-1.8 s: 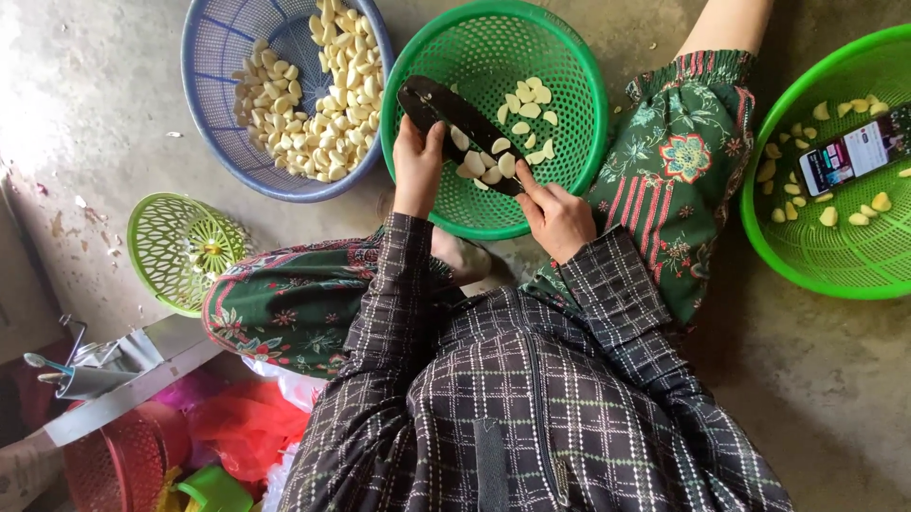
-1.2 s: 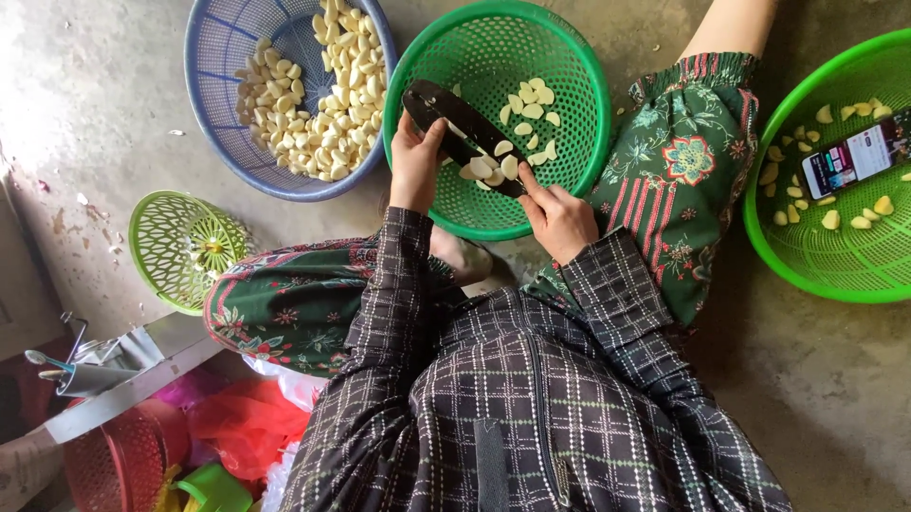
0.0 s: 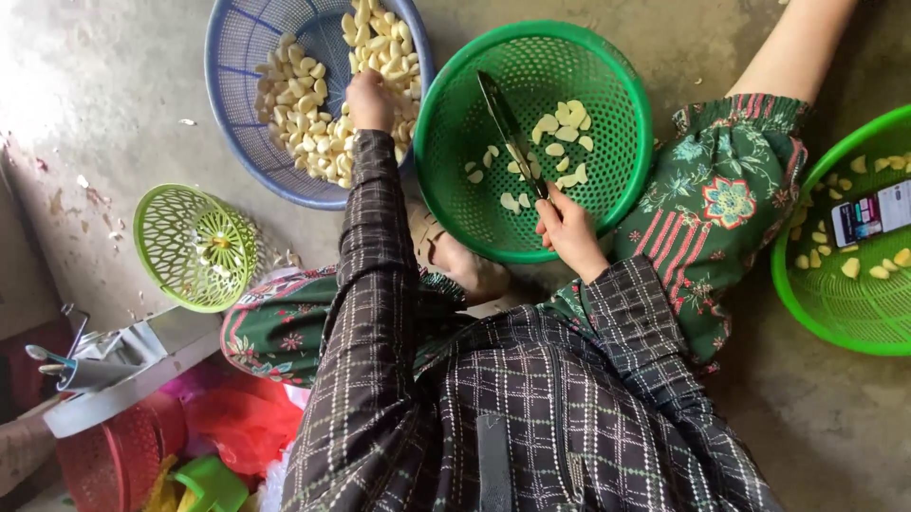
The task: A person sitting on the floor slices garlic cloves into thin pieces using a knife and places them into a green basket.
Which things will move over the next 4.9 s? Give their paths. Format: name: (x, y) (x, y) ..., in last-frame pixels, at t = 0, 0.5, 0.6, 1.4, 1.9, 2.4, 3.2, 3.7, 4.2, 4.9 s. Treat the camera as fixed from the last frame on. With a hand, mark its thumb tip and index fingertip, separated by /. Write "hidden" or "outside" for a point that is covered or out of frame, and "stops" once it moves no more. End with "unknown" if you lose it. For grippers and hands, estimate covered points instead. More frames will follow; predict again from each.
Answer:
black slotted slicing knife: (511, 134) (496, 132) (490, 131) (486, 128) (493, 128) (488, 132) (490, 132) (488, 146) (494, 142) (486, 147)
peeled garlic clove: hidden (415, 114) (428, 125) (484, 163) (488, 157) hidden hidden hidden hidden hidden
left hand: (379, 86)/(382, 83) (406, 121)/(404, 107) (421, 130)/(419, 114) (471, 155)/(471, 144) (476, 151)/(472, 141) (469, 132)/(467, 118) (468, 139)/(459, 116) (462, 133)/(443, 110) (452, 121)/(441, 114) (446, 118)/(425, 97)
right hand: (541, 206)/(541, 181) (536, 208)/(539, 183) (534, 208)/(536, 182) (532, 204)/(539, 170) (535, 204)/(543, 172) (537, 201)/(547, 166) (537, 203)/(552, 165) (532, 211)/(545, 172) stops

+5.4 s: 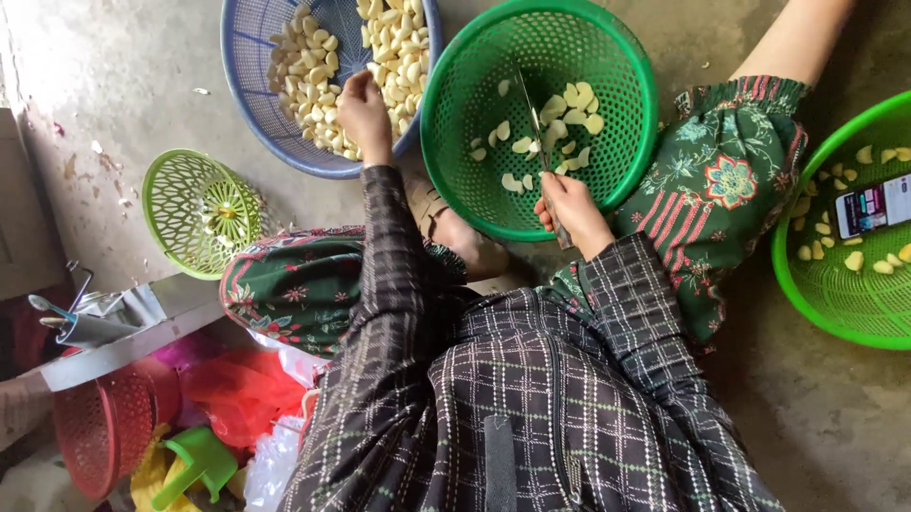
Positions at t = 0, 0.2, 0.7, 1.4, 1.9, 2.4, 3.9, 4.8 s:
black slotted slicing knife: (532, 125) (511, 122) (493, 124) (482, 115) (483, 118) (486, 118) (505, 119) (476, 114)
peeled garlic clove: hidden hidden (381, 98) (456, 126) (453, 119) hidden hidden hidden
left hand: (370, 82)/(369, 73) (393, 96)/(391, 95) (391, 88)/(385, 80) (465, 122)/(461, 115) (457, 106)/(459, 112) (460, 109)/(458, 111) (382, 111)/(381, 96) (466, 133)/(463, 128)
right hand: (545, 176)/(537, 196) (537, 192)/(529, 187) (541, 191)/(548, 167) (532, 186)/(542, 157) (532, 185)/(543, 160) (534, 186)/(546, 158) (535, 188)/(526, 190) (527, 185)/(538, 159)

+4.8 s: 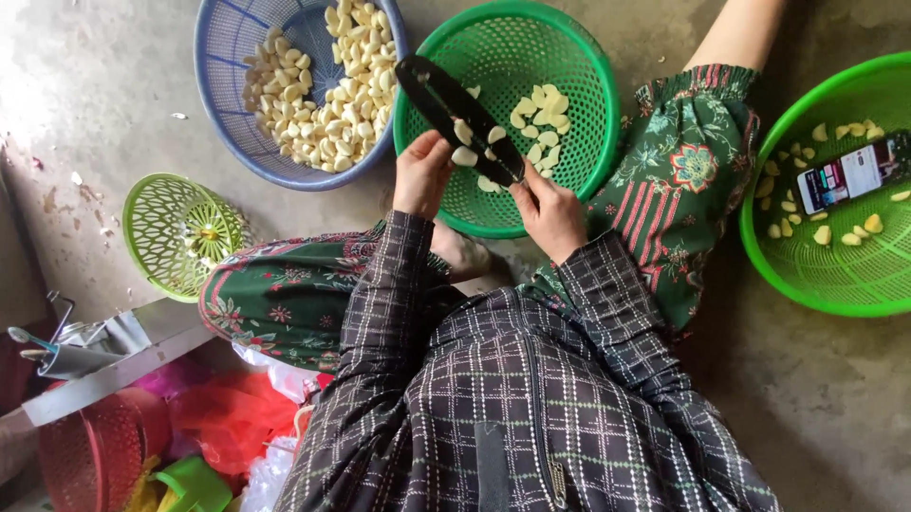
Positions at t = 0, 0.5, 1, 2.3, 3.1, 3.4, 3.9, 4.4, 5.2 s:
black slotted slicing knife: (460, 119) (470, 122) (471, 125) (470, 131) (470, 136) (471, 136) (468, 141) (467, 143) (480, 135)
peeled garlic clove: (447, 144) (433, 123) hidden hidden hidden hidden hidden hidden hidden
left hand: (452, 139)/(449, 134) (415, 107)/(454, 108) (445, 127)/(439, 113) (450, 123)/(432, 118) (444, 125)/(414, 115) (439, 118)/(421, 110) (422, 114)/(401, 93) (420, 115)/(400, 95) (366, 121)/(358, 122)

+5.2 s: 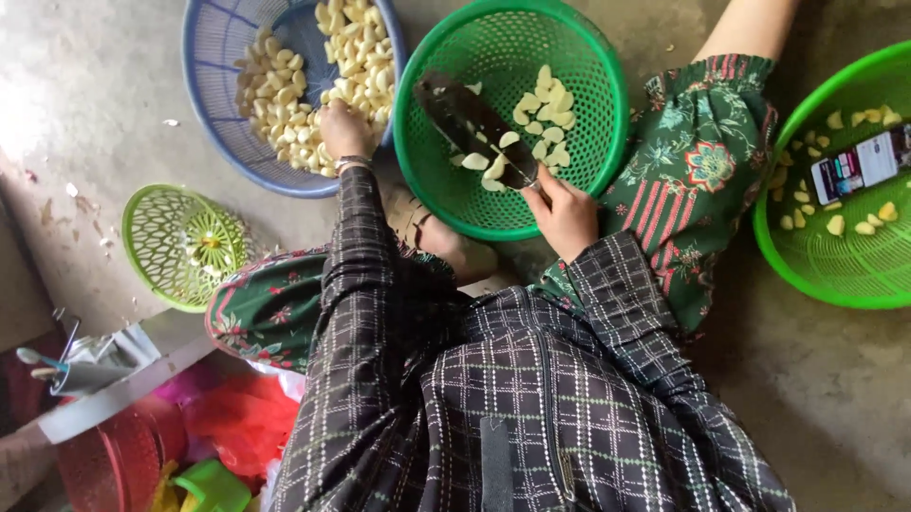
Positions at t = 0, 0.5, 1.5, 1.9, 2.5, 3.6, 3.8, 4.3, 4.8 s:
black slotted slicing knife: (475, 128) (489, 103) (469, 109) (474, 105) (472, 110) (509, 93) (507, 102) (500, 106) (453, 131)
peeled garlic clove: hidden (370, 81) (468, 142) hidden hidden hidden hidden hidden hidden
peeled garlic clove: hidden hidden hidden hidden hidden hidden hidden (361, 97) (435, 123)
left hand: (358, 114)/(349, 115) (371, 97)/(358, 72) (456, 133)/(450, 123) (454, 114)/(458, 106) (455, 118)/(449, 98) (410, 129)/(413, 96) (362, 105)/(361, 97) (365, 96)/(361, 90) (432, 124)/(430, 114)
right hand: (522, 189)/(535, 162) (532, 181)/(534, 156) (521, 175)/(532, 152) (525, 174)/(538, 147) (523, 176)/(536, 146) (549, 173)/(558, 151) (548, 176)/(555, 152) (542, 178)/(546, 156) (515, 189)/(517, 163)

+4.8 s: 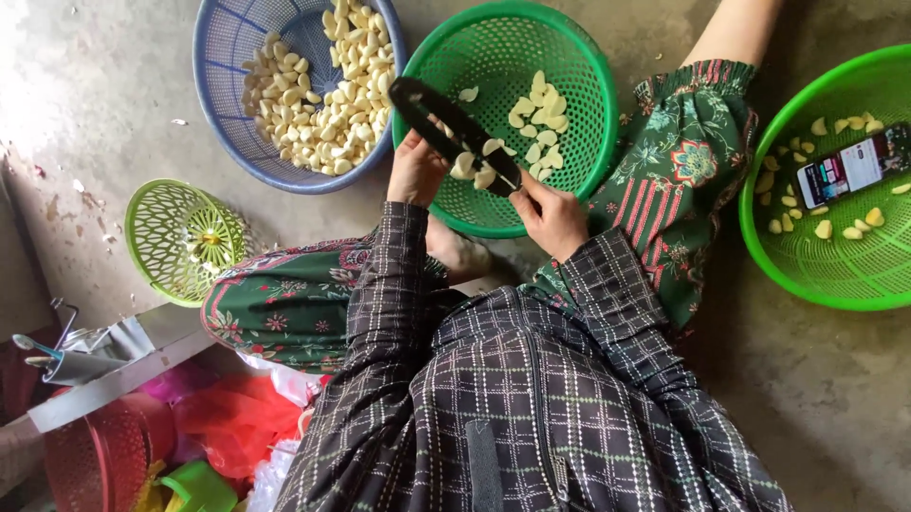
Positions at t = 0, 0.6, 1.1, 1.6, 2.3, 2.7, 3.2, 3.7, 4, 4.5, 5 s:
black slotted slicing knife: (455, 135) (473, 113) (472, 122) (467, 130) (503, 106) (494, 128) (455, 138) (469, 118) (470, 119) (471, 123) (466, 134)
peeled garlic clove: (438, 128) (473, 147) hidden hidden hidden hidden hidden hidden hidden hidden hidden
peeled garlic clove: hidden hidden hidden hidden hidden (359, 115) (447, 139) (470, 154) (465, 149) hidden hidden
left hand: (436, 129)/(433, 120) (466, 146)/(463, 141) (443, 116)/(456, 121) (447, 121)/(440, 109) (376, 131)/(375, 128) (361, 114)/(355, 104) (434, 135)/(439, 126) (460, 153)/(460, 145) (458, 144)/(457, 138) (430, 120)/(456, 123) (446, 126)/(445, 114)
right hand: (515, 192)/(517, 167) (519, 178)/(525, 158) (522, 186)/(533, 162) (518, 190)/(528, 163) (538, 175)/(538, 170) (532, 197)/(528, 192) (509, 198)/(517, 177) (517, 188)/(525, 168) stops

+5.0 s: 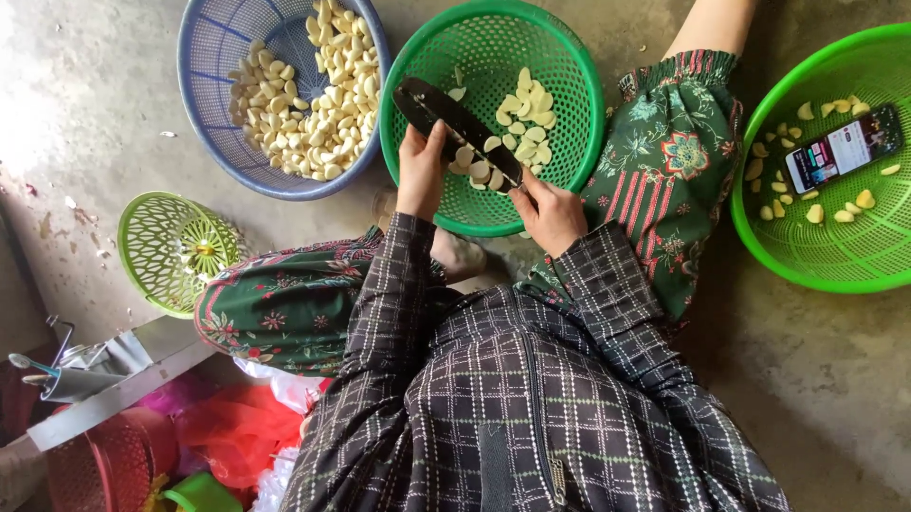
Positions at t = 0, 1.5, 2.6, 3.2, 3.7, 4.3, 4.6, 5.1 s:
black slotted slicing knife: (458, 132) (488, 122) (457, 128) (457, 127) (466, 117) (461, 126) (488, 108) (509, 105)
left hand: (439, 125)/(437, 113) (354, 151)/(352, 149) (446, 134)/(440, 119) (450, 129)/(448, 121) (450, 126)/(450, 118) (444, 122)/(425, 107) (464, 138)/(454, 113) (372, 141)/(364, 138)
right hand: (510, 191)/(520, 167) (530, 185)/(528, 181) (513, 192)/(517, 174) (505, 192)/(513, 174) (516, 182)/(531, 158) (512, 187)/(525, 161) (527, 176)/(537, 161) (542, 179)/(542, 168)

